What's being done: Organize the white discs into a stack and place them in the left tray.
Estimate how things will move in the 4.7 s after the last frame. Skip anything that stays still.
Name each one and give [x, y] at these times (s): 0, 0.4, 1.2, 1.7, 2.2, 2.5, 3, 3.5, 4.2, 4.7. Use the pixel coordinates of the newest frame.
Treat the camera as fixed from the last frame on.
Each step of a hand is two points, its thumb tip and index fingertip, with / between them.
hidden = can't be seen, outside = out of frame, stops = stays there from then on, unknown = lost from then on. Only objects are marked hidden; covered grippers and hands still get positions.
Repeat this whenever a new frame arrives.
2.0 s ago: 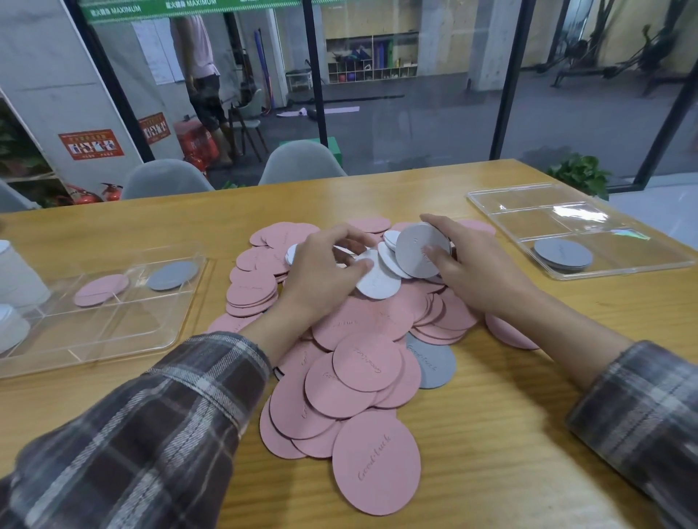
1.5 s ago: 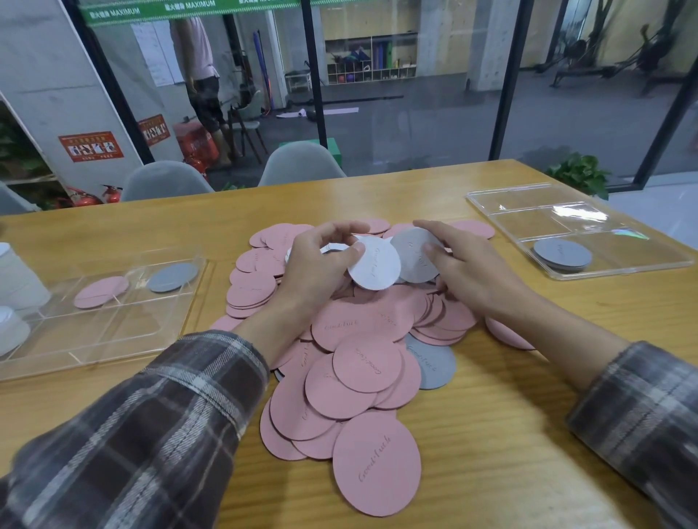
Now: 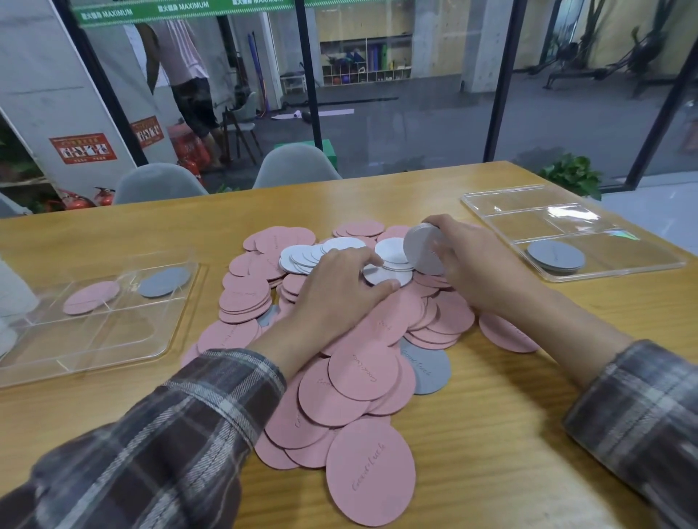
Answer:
stack of white discs: [426, 249] [424, 248] [417, 253] [410, 261] [444, 243] stops
white paper disc: [387, 274] [390, 276] [397, 281] [407, 264] hidden hidden hidden hidden hidden hidden
white paper disc: hidden hidden hidden hidden [396, 253] [394, 263] [392, 262] [413, 259] hidden hidden
left hand: [397, 279]/[380, 264] [386, 263]/[368, 284] [380, 274]/[381, 254] [392, 254]/[384, 243] [403, 268]/[392, 250] [401, 272]/[386, 271] [385, 270]/[380, 250] [390, 253]/[390, 244] [397, 267]/[381, 252] [385, 257]/[382, 246]
right hand: [438, 241]/[427, 221] [436, 240]/[425, 222] [430, 238]/[413, 219] [412, 255]/[401, 234] [453, 235]/[445, 213] [450, 237]/[442, 216] [450, 233]/[444, 214] [453, 227]/[432, 217] [447, 238]/[444, 206] [448, 230]/[443, 205]

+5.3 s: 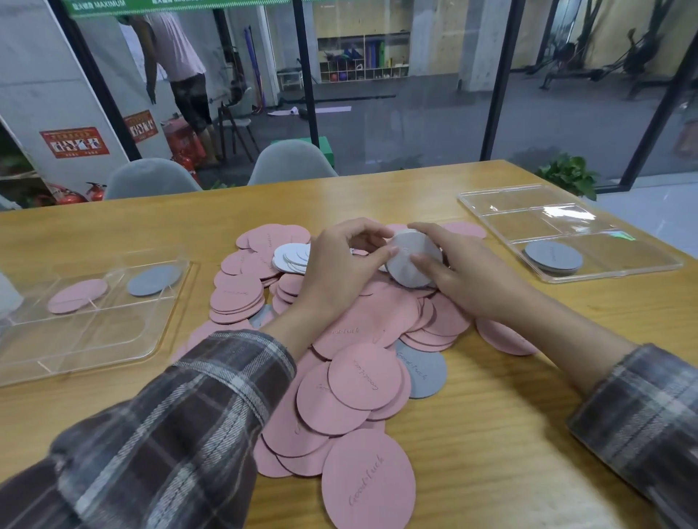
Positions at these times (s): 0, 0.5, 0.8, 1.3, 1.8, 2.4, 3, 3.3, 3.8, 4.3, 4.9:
stack of white discs: [414, 259] [441, 244] [443, 244] [432, 246] [412, 260] [411, 257] [405, 256] [399, 255] [383, 258] [390, 251] [379, 257]
white paper disc: hidden [393, 259] [394, 261] [400, 261] [411, 262] hidden hidden hidden hidden hidden hidden
white paper disc: hidden hidden hidden hidden hidden hidden [360, 288] [354, 288] [341, 292] [345, 284] hidden
left hand: [392, 249]/[388, 237] [393, 265]/[388, 270] [396, 270]/[388, 260] [382, 257]/[378, 226] [394, 253]/[383, 231] [352, 264]/[345, 245] [356, 308]/[349, 291] [349, 297]/[347, 281] [331, 287]/[329, 284] [323, 285]/[322, 275] [349, 285]/[338, 276]
right hand: [413, 253]/[409, 224] [447, 237]/[444, 210] [451, 236]/[448, 208] [439, 233]/[428, 211] [408, 257]/[404, 226] [413, 252]/[408, 222] [407, 253]/[404, 218] [402, 249]/[399, 218] [386, 251]/[383, 221] [394, 243]/[389, 213] [381, 255]/[377, 222]

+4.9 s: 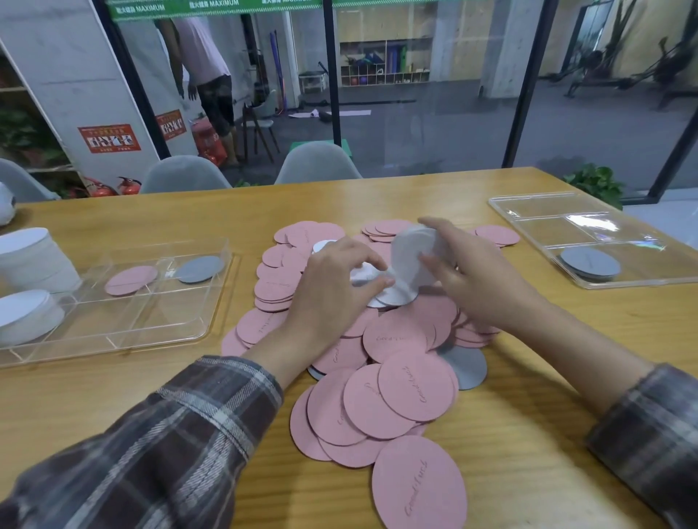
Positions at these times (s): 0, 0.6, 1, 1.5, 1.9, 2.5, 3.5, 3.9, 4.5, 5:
stack of white discs: [420, 255] [434, 250] [414, 259] [415, 261] [418, 260] [422, 256] [410, 265] [412, 263] stops
white paper disc: [372, 276] [392, 280] [402, 272] hidden hidden hidden hidden hidden hidden hidden
white paper disc: hidden hidden hidden [371, 285] [373, 287] [375, 286] [397, 274] hidden hidden hidden
left hand: [391, 281]/[381, 272] [377, 282]/[378, 261] [385, 273]/[379, 255] [377, 294]/[357, 270] [375, 299]/[363, 262] [361, 273]/[377, 260] [376, 277]/[371, 266] [385, 286]/[365, 266] [369, 297]/[355, 290] [360, 280]/[357, 264]
right hand: [424, 253]/[419, 221] [441, 248]/[436, 214] [424, 247]/[407, 225] [419, 256]/[410, 222] [422, 256]/[416, 219] [425, 251]/[421, 215] [421, 248]/[404, 224] [414, 260]/[411, 221] [421, 260]/[421, 217] [423, 252]/[420, 216]

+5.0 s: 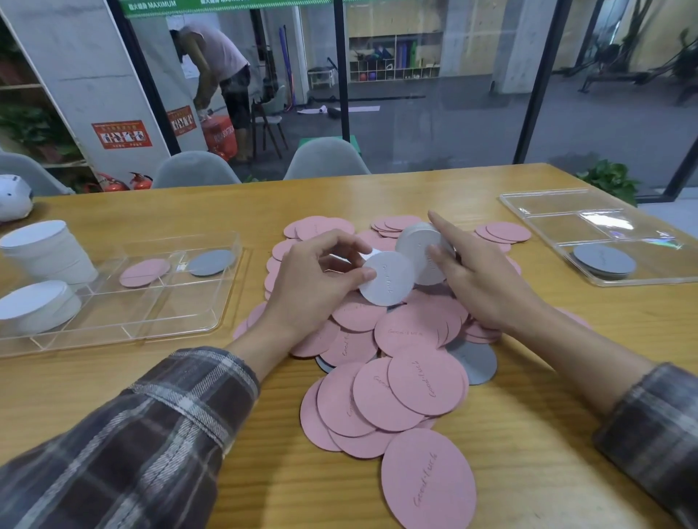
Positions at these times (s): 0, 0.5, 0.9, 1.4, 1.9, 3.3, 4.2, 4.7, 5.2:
stack of white discs: [423, 254] [409, 265] [424, 257] [429, 249] [420, 259] [429, 252] [415, 258] [421, 255] [426, 255]
white paper disc: [386, 278] [407, 270] hidden hidden hidden hidden hidden hidden hidden
white paper disc: hidden hidden [375, 265] [379, 260] [399, 263] hidden hidden hidden hidden
white paper disc: hidden hidden hidden hidden hidden [379, 279] [406, 266] hidden hidden
left hand: [369, 274]/[367, 258] [392, 267]/[381, 258] [380, 274]/[363, 274] [363, 249]/[362, 254] [373, 262]/[376, 249] [384, 290]/[371, 291] [391, 267]/[378, 254] [381, 273]/[368, 259] [376, 286]/[356, 276]
right hand: [433, 247]/[431, 211] [412, 262]/[409, 225] [429, 257]/[423, 216] [436, 246]/[434, 206] [427, 248]/[417, 217] [432, 252]/[435, 208] [426, 247]/[418, 217] [429, 256]/[427, 210] [432, 257]/[432, 213]

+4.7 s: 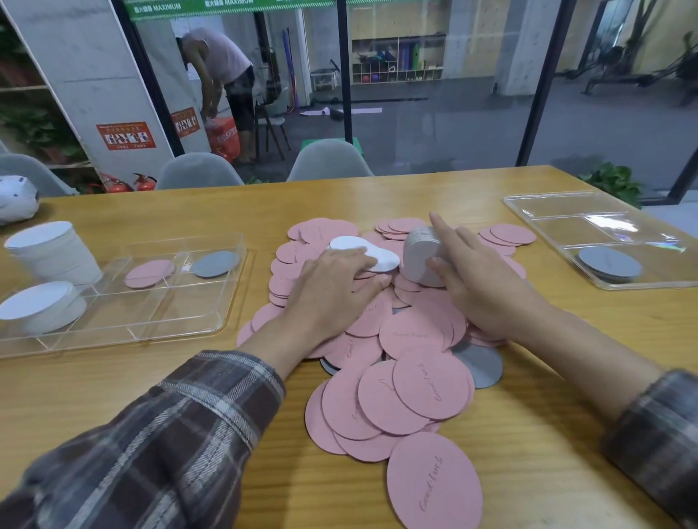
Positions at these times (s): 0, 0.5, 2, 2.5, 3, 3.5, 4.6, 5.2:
stack of white discs: [426, 257] [431, 257] [420, 258] [429, 254] [431, 258] [436, 254] [417, 268] [423, 260]
white paper disc: [376, 260] [373, 273] [416, 265] hidden hidden hidden hidden hidden
white paper disc: hidden hidden hidden [374, 269] [374, 274] [390, 267] [416, 270] hidden
left hand: [386, 276]/[373, 261] [381, 288]/[361, 279] [389, 272]/[385, 271] [379, 268]/[370, 258] [373, 279]/[357, 274] [364, 263]/[371, 254] [395, 278]/[385, 267] [371, 274]/[359, 267]
right hand: [434, 258]/[432, 213] [437, 259]/[437, 216] [435, 240]/[418, 210] [432, 257]/[429, 210] [437, 254]/[436, 215] [445, 246]/[443, 218] [420, 259]/[417, 225] [430, 260]/[427, 217]

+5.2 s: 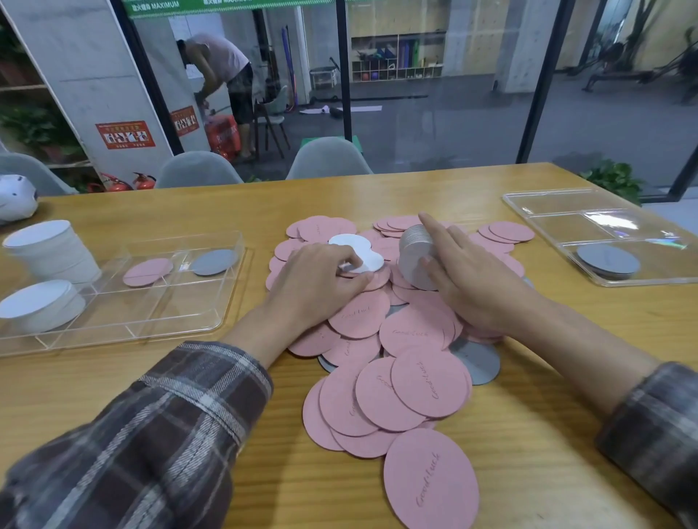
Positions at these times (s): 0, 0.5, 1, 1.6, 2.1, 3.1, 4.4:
white paper disc: [361, 261] [364, 284] [399, 275] [411, 270] hidden hidden hidden
white paper disc: hidden [349, 244] hidden hidden [350, 247] [368, 278] [420, 260]
left hand: [369, 272]/[357, 265] [365, 286]/[363, 272] [379, 269]/[383, 256] [396, 262]/[388, 251] [351, 265]/[346, 255] [373, 290]/[371, 256] [380, 253]/[375, 256]
right hand: [428, 257]/[424, 214] [430, 255]/[430, 213] [429, 254]/[417, 215] [412, 265]/[413, 219] [424, 259]/[422, 212] [432, 257]/[428, 212] [424, 257]/[418, 213]

